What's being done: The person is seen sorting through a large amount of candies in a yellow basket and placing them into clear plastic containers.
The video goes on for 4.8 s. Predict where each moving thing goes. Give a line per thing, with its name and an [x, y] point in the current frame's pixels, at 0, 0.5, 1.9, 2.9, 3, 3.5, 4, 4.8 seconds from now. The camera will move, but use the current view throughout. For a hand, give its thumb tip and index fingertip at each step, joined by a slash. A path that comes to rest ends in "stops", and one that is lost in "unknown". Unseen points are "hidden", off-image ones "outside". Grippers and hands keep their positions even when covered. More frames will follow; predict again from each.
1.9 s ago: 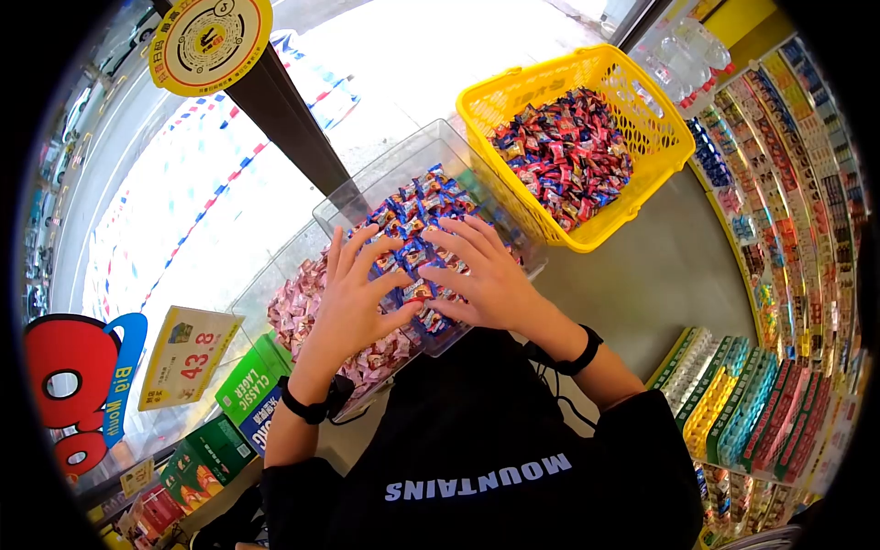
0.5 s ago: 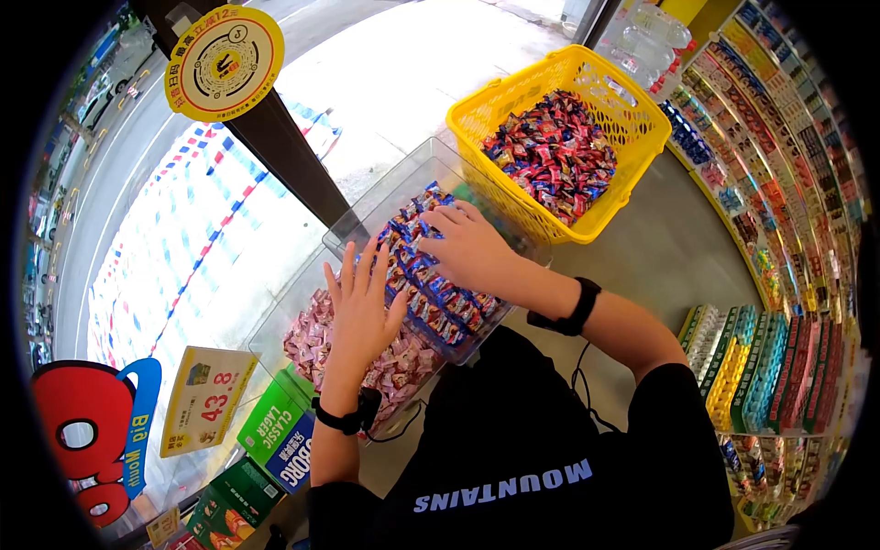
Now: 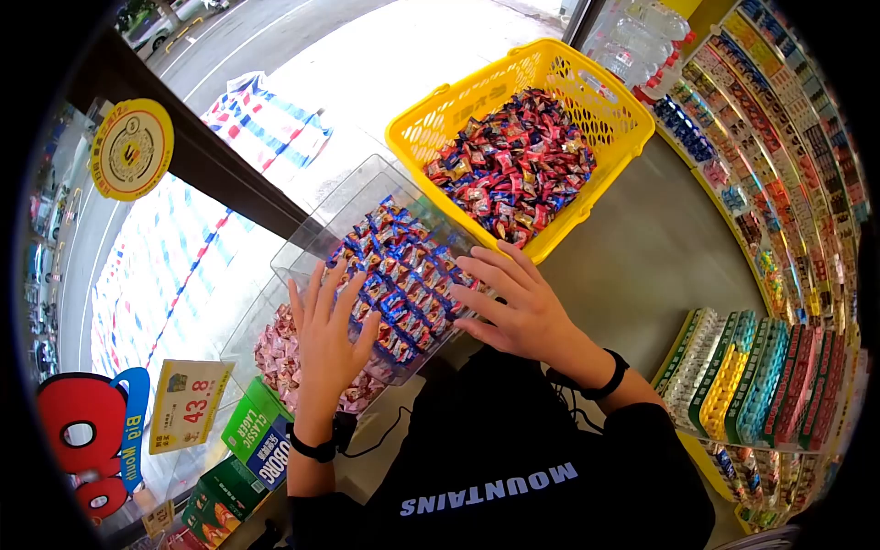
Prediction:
red wrapped candy: hidden hidden hidden [602, 152] [601, 157] [590, 207] [478, 287] [361, 312]
left hand: [372, 315]/[360, 277] [545, 233]/[539, 190] [553, 150]/[549, 140] [601, 139]/[600, 132] [594, 148]/[595, 141] [582, 219]/[585, 197] [462, 301]/[458, 286] [358, 318]/[354, 313]
right hand: [462, 322]/[457, 292] [569, 243]/[567, 208] [576, 184]/[577, 168] [593, 170]/[605, 151] [598, 174]/[606, 160] [597, 217]/[603, 202] [501, 290]/[505, 277] [374, 315]/[368, 306]

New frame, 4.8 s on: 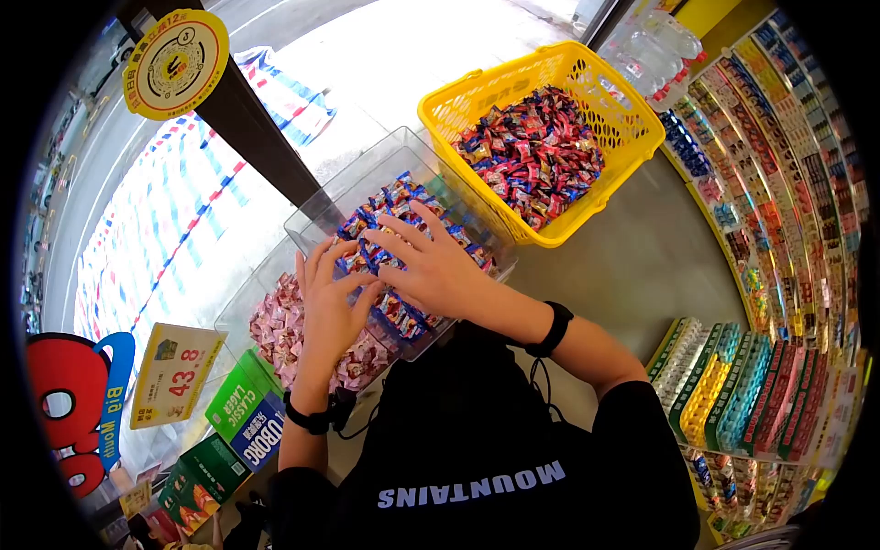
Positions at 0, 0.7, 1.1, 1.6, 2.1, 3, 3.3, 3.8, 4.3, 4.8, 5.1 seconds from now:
red wrapped candy: hidden hidden hidden hidden hidden hidden hidden [562, 185] [574, 186] [573, 197] [526, 236]
left hand: [376, 286]/[371, 281] [365, 282]/[340, 239] [363, 281]/[342, 242] [441, 264]/[426, 216] [557, 194]/[553, 155] [554, 195]/[550, 168] [554, 194]/[548, 160] [550, 198]/[551, 183] [564, 196]/[566, 180] [558, 205]/[563, 192] [510, 247]/[505, 240]
right hand: [393, 284]/[390, 274] [375, 247]/[373, 243] [397, 267]/[384, 253] [528, 254]/[527, 235] [605, 202]/[607, 185] [530, 143]/[526, 135] [527, 140]/[524, 131] [577, 192]/[576, 176] [582, 191]/[584, 172] [582, 201]/[587, 185] [544, 237]/[548, 222]

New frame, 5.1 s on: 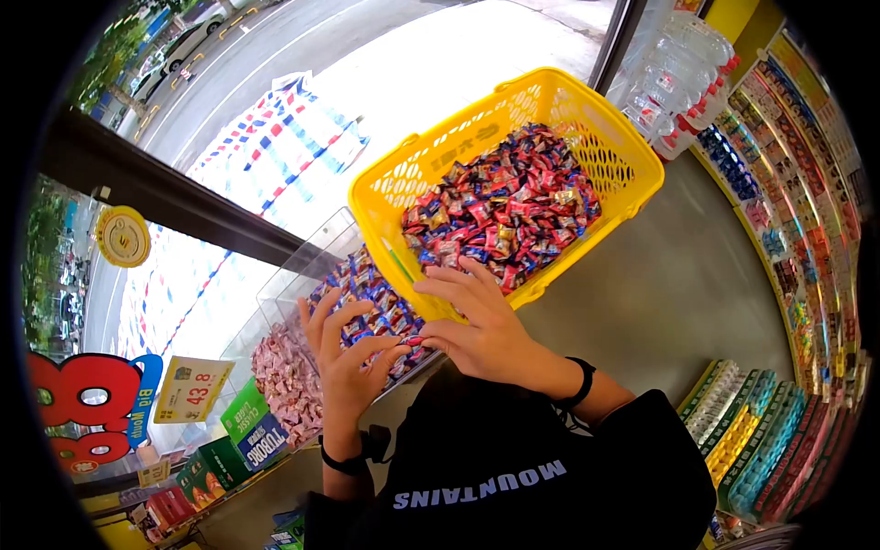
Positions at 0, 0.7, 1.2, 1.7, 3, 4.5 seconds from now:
red wrapped candy: [411, 341] [339, 364] [325, 355] hidden hidden hidden
left hand: [402, 347]/[391, 344] [327, 367]/[323, 364] [321, 359]/[318, 354] [336, 359]/[322, 343] [348, 353]/[339, 328] [489, 290]/[479, 266]
right hand: [429, 345]/[430, 331] [356, 369]/[349, 359] [340, 361]/[324, 354] [359, 295]/[358, 290] [441, 352]/[431, 334] [508, 212]/[506, 200]

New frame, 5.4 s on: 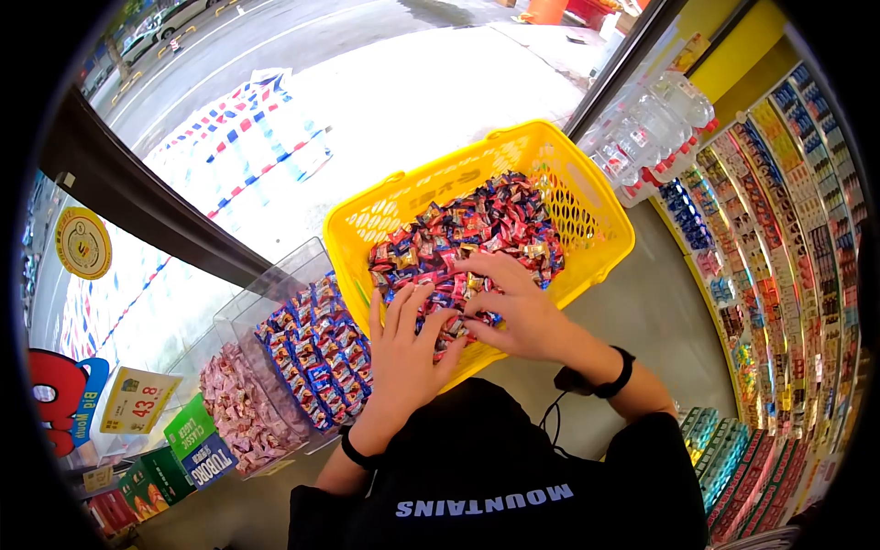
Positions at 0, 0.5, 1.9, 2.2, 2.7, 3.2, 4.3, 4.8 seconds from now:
left hand: [457, 339]/[446, 306] [446, 337]/[445, 323] [333, 333]/[324, 324] [339, 321]/[331, 307] [359, 306]/[352, 278] [439, 322]/[432, 290] [436, 319]/[429, 289] [443, 313]/[411, 256]
right hand: [473, 325]/[473, 313] [468, 334]/[468, 319] [462, 334]/[459, 319] [463, 333]/[459, 318] [464, 329]/[457, 315] [476, 296]/[461, 265] [438, 245]/[419, 222] [458, 291]/[427, 264]

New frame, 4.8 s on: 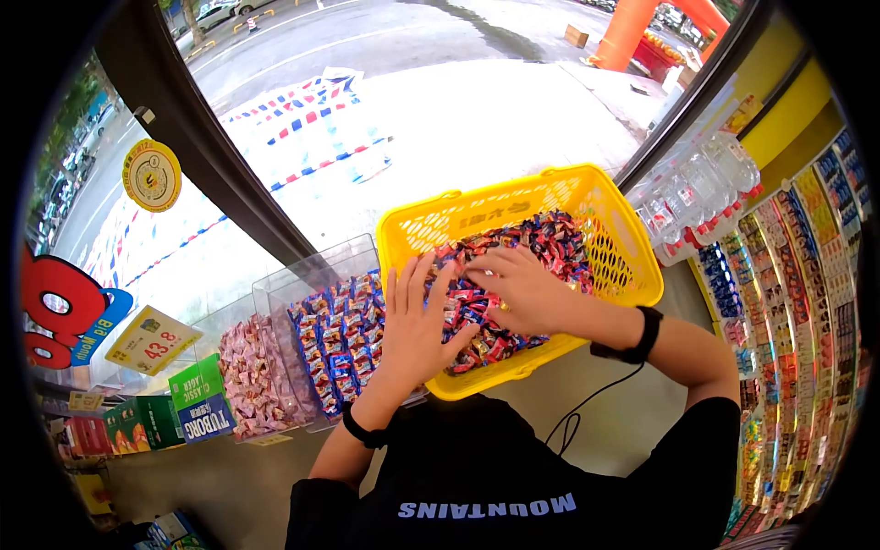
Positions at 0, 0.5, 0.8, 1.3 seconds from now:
left hand: [474, 325]/[456, 266] [484, 338]/[488, 327] [493, 347]/[500, 336] [492, 359]/[492, 347]
right hand: [491, 309]/[468, 278] [507, 359]/[503, 335] [509, 344]/[516, 330] [505, 351]/[516, 343]

